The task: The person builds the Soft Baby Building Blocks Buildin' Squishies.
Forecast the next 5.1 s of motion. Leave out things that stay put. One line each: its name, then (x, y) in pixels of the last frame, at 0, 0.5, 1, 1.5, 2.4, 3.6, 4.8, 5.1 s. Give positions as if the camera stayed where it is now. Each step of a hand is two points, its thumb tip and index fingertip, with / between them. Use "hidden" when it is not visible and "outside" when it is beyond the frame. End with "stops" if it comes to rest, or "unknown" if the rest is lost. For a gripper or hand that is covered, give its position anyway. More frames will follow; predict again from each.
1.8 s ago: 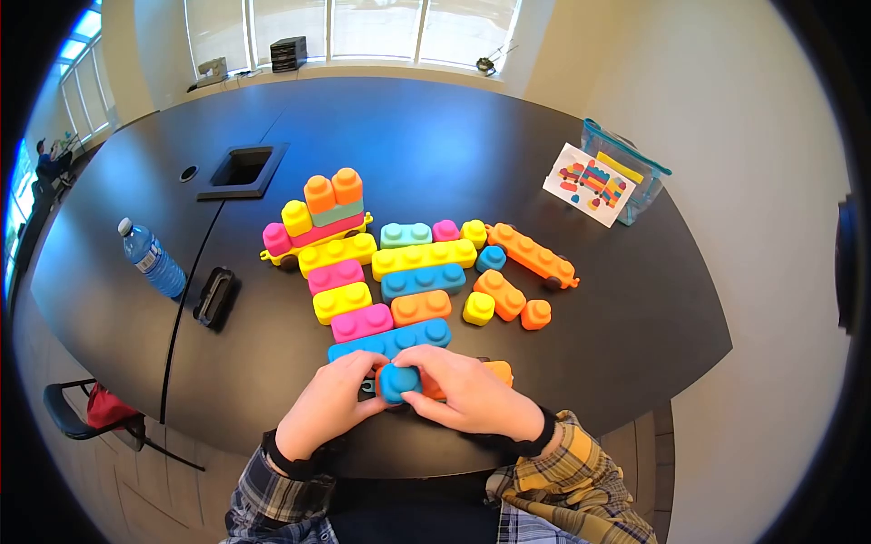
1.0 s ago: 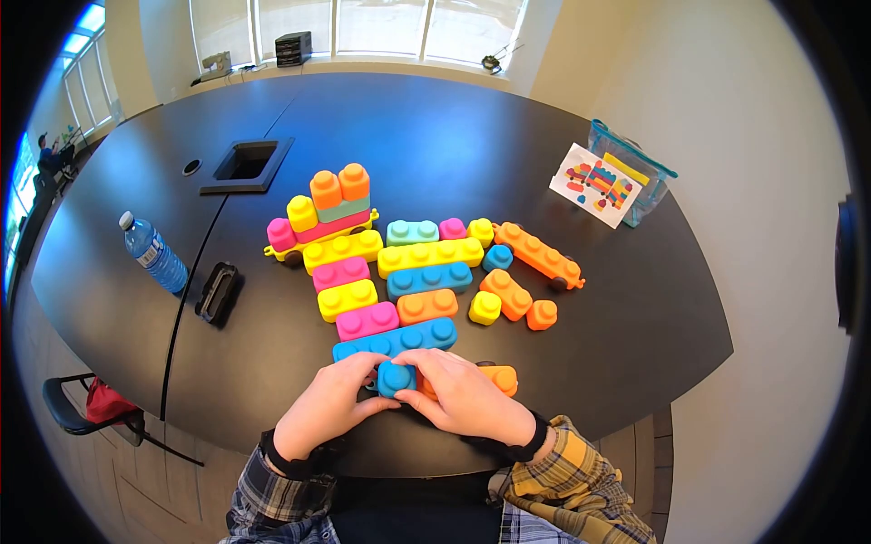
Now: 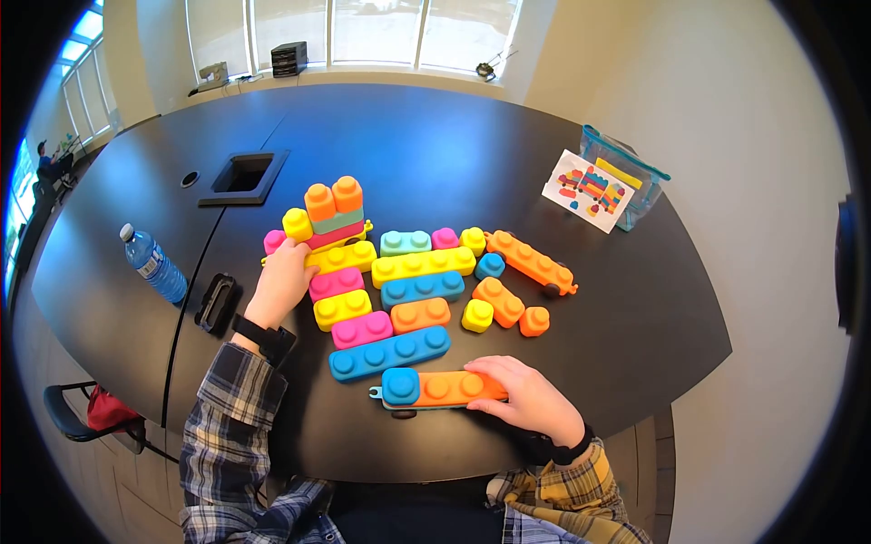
blue one-stud block: (400, 385) (377, 378) (370, 375) (370, 375) (375, 374) (376, 374) hidden hidden
teal wagon base with orange block: (441, 392) (421, 385) (423, 387) (423, 387) (425, 396) (426, 395) (413, 394) (413, 394)
yellow three-stud block: (340, 258) (335, 234) (420, 277) (459, 330) (446, 373) stops
pink two-stud block: (362, 329) (362, 329) (362, 329) (362, 329) (362, 329) (362, 329) (385, 359) (380, 363)
left hand: (312, 266)/(307, 250) (303, 250)/(292, 236) (378, 304)/(369, 281) (398, 377)/(392, 317) (382, 394)/(382, 353) (376, 389)/(377, 348) (366, 365)/(361, 333) (364, 369)/(358, 343)
right hand: (469, 400)/(469, 364) (449, 395)/(448, 358) (447, 340)/(469, 267) (477, 355)/(484, 305) (466, 385)/(460, 352) (476, 387)/(475, 348) (464, 380)/(465, 341) (464, 379)/(465, 341)

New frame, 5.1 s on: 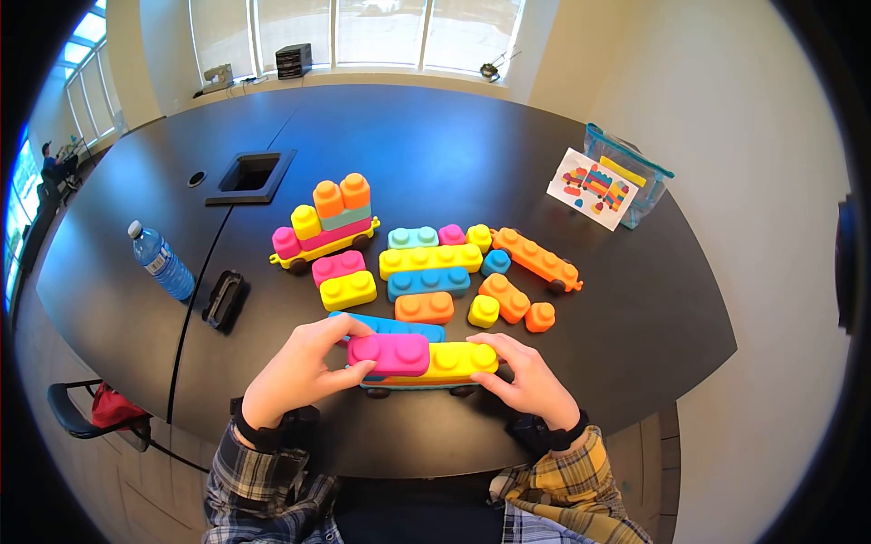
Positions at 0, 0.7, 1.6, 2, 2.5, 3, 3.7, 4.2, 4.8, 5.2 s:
pink two-stud block: (339, 267) (338, 265) (450, 318) (467, 350) (464, 353) (463, 355) (458, 346) stops
blue four-stud block: (389, 326) (389, 326) (389, 326) (389, 326) (389, 326) (382, 327) (401, 304) (429, 317) stops
left hand: (371, 363)/(365, 337) (323, 273)/(315, 254) (409, 337)/(407, 290) (378, 365)/(372, 329) (374, 363)/(370, 329) (339, 339)/(344, 312) (347, 327)/(342, 280) (376, 340)/(373, 292) (378, 340)/(374, 291) (377, 328)/(376, 292)
right hand: (470, 374)/(472, 336) (470, 375)/(471, 336) (466, 343)/(467, 284) (480, 366)/(477, 325) (476, 371)/(469, 333) (474, 372)/(466, 330) (470, 350)/(474, 302) (483, 330)/(486, 281) (483, 331)/(483, 291) (484, 330)/(484, 290)

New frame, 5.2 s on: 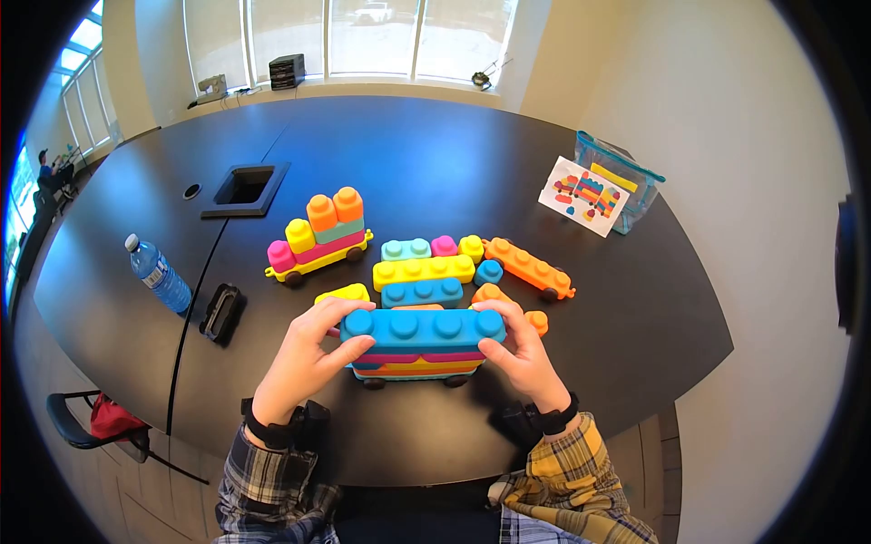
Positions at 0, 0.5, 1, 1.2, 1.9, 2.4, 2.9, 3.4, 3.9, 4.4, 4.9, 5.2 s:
blue one-stud block: (365, 366) (365, 366) hidden hidden hidden hidden hidden hidden (405, 185) (394, 208) (393, 219) (391, 227)
teal wagon base with orange block: (415, 375) (415, 375) (415, 375) (415, 375) (415, 375) (415, 376) (411, 378) (414, 379) (441, 208) (427, 228) (426, 240) (425, 247)
yellow three-stud block: (425, 366) (425, 366) (425, 366) (425, 366) (425, 366) (426, 367) (423, 370) (423, 372) (461, 194) (440, 211) (441, 226) (440, 233)
pink two-stud block: (389, 358) (389, 358) (389, 358) (389, 358) (389, 358) (385, 361) (384, 362) (388, 364) (422, 173) (410, 197) (409, 209) (407, 216)
pink two-stud block: (455, 356) (455, 356) (455, 356) (455, 356) (455, 356) (458, 359) (456, 363) (454, 367) (486, 185) (458, 202) (460, 215) (459, 222)
blue four-stud block: (423, 328) (423, 330) (410, 339) (409, 328) (428, 329) (433, 335) (428, 338) (425, 342) (459, 155) (438, 180) (439, 191) (437, 197)
orange one-stud block: (538, 322) (532, 326) (410, 309) (365, 317) (367, 321) (368, 328) (360, 327) (356, 329) (400, 129) (397, 164) (396, 171) (395, 176)
yellow wagon with stacked blocks: (320, 245) (320, 245) (320, 245) (320, 245) (320, 245) (324, 247) (321, 254) (350, 246) stops
left hand: (372, 340)/(370, 304) (370, 343)/(369, 303) (383, 351)/(369, 308) (382, 349)/(366, 308) (306, 285)/(287, 234) (298, 260)/(289, 237) (292, 267)/(283, 239) (354, 364)/(357, 337) (401, 177)/(399, 149) (401, 176)/(391, 144) (402, 183)/(391, 158) (400, 191)/(389, 165)
right hand: (476, 340)/(476, 300) (528, 337)/(529, 307) (415, 329)/(421, 267) (368, 337)/(363, 279) (455, 343)/(474, 268) (471, 378)/(467, 335) (463, 378)/(460, 339) (467, 379)/(468, 350) (488, 215)/(492, 191) (462, 227)/(461, 205) (467, 245)/(463, 221) (467, 251)/(461, 225)

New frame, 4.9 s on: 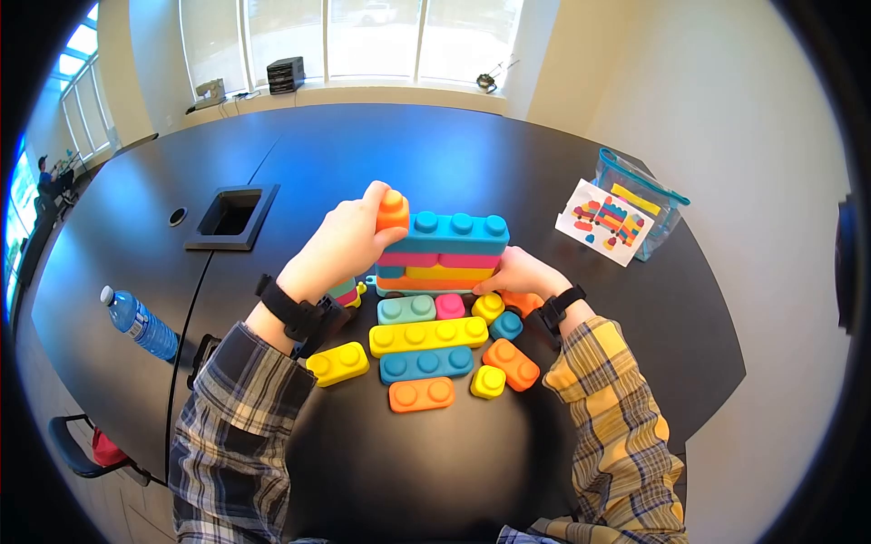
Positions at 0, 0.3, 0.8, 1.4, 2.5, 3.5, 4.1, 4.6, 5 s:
blue one-stud block: (391, 271) (389, 282) stops
teal wagon base with orange block: (430, 287) (429, 297) (430, 300) stops
yellow three-stud block: (448, 273) (447, 283) (448, 287) stops
orange one-stud block: (393, 211) (391, 220) (390, 223) stops
orange wagon base: (523, 302) (523, 302) (523, 302) (573, 323) (438, 506) (431, 497) (425, 529) (430, 519) (431, 520)
blue three-stud block: (426, 364) (426, 364) (426, 364) (426, 364) (426, 364) (422, 392) (412, 473) stops
left hand: (401, 228)/(387, 195) (398, 238)/(385, 205) (396, 245)/(383, 202) (330, 427)/(316, 387) (388, 473)/(386, 432) (392, 474)/(386, 431) (385, 467)/(380, 430) (392, 470)/(384, 438) (386, 467)/(378, 434)
right hand: (477, 288)/(472, 259) (477, 297)/(471, 264) (483, 300)/(482, 260) (571, 337)/(582, 303) (468, 461)/(469, 432) (459, 380)/(462, 357) (452, 456)/(459, 432) (450, 461)/(452, 436) (454, 467)/(457, 432)

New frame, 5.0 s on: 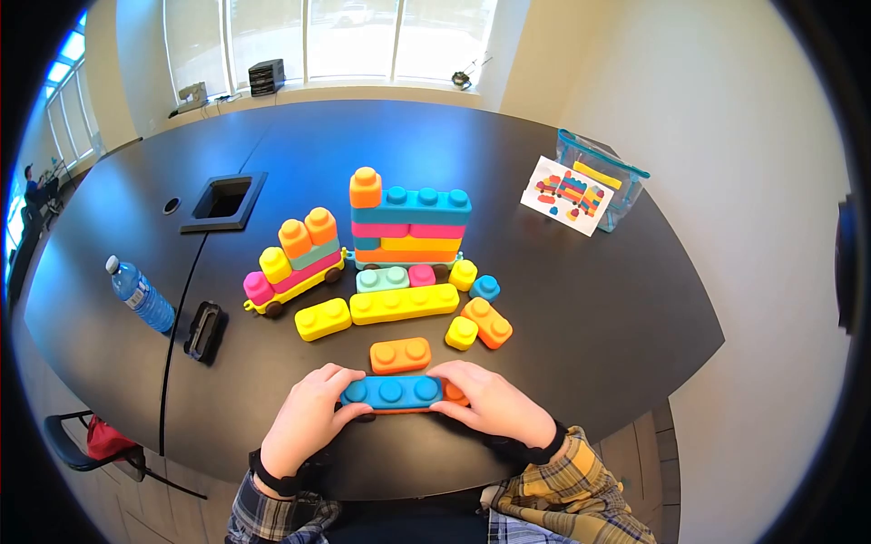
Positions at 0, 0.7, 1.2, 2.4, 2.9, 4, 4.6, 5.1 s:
orange wagon base: (406, 409) (411, 406) (410, 407) (411, 407) (412, 408) (387, 410) (402, 400) (407, 400)
yellow one-stud block: (461, 333) (460, 332) (455, 383) stops
orange two-stud block: (400, 355) (400, 355) (400, 355) (400, 355) (398, 351) (369, 388) (360, 379) (366, 378)
orange two-stud block: (487, 322) (487, 322) (487, 322) (487, 322) (487, 322) (487, 322) (478, 323) (455, 354)
left hand: (370, 407)/(361, 375) (371, 406)/(365, 375) (372, 407)/(367, 374) (375, 406)/(371, 373) (373, 405)/(368, 367) (364, 396)/(356, 364) (358, 386)/(349, 354) (362, 386)/(354, 353)
right hand: (433, 405)/(433, 371) (464, 336)/(470, 317) (459, 390)/(458, 365) (450, 385)/(444, 362) (416, 351)/(418, 332) (393, 396)/(388, 366) (470, 318)/(484, 298) (482, 354)/(480, 329)

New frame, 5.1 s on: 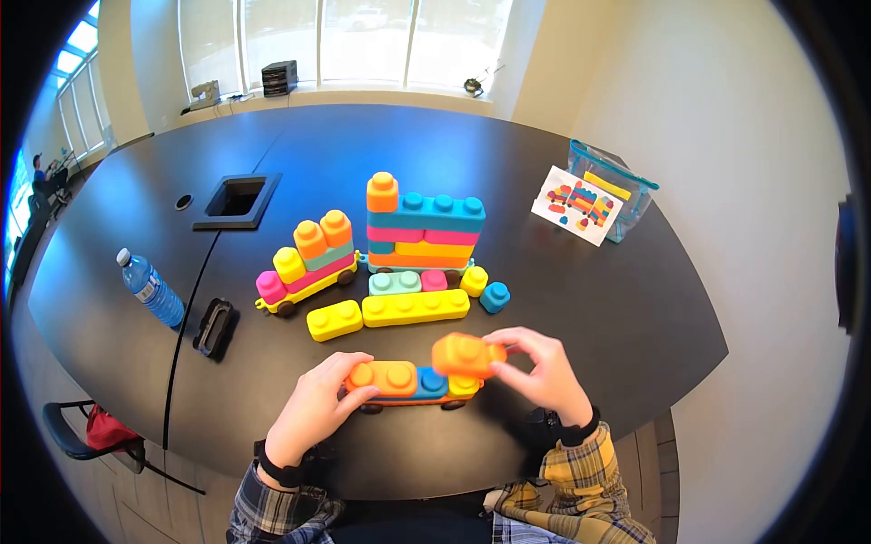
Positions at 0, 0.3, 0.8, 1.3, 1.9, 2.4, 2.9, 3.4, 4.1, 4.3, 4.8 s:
orange two-stud block: (468, 356) (461, 374) (460, 378) (457, 376) (454, 378) (450, 378) stops
yellow two-stud block: (335, 320) (335, 320) (335, 320) (335, 320) (336, 319) (375, 359) (376, 373) stops
left hand: (374, 387)/(367, 355) (383, 388)/(375, 357) (384, 389)/(376, 358) (381, 389)/(373, 357) (328, 330)/(317, 295) (361, 379)/(365, 336) (363, 394)/(371, 349) (369, 391)/(370, 343) (371, 381)/(367, 349) stops
right hand: (492, 358)/(491, 334) (472, 380)/(467, 351) (460, 387)/(452, 355) (466, 387)/(466, 355) (463, 386)/(464, 355) (459, 386)/(459, 356) unknown

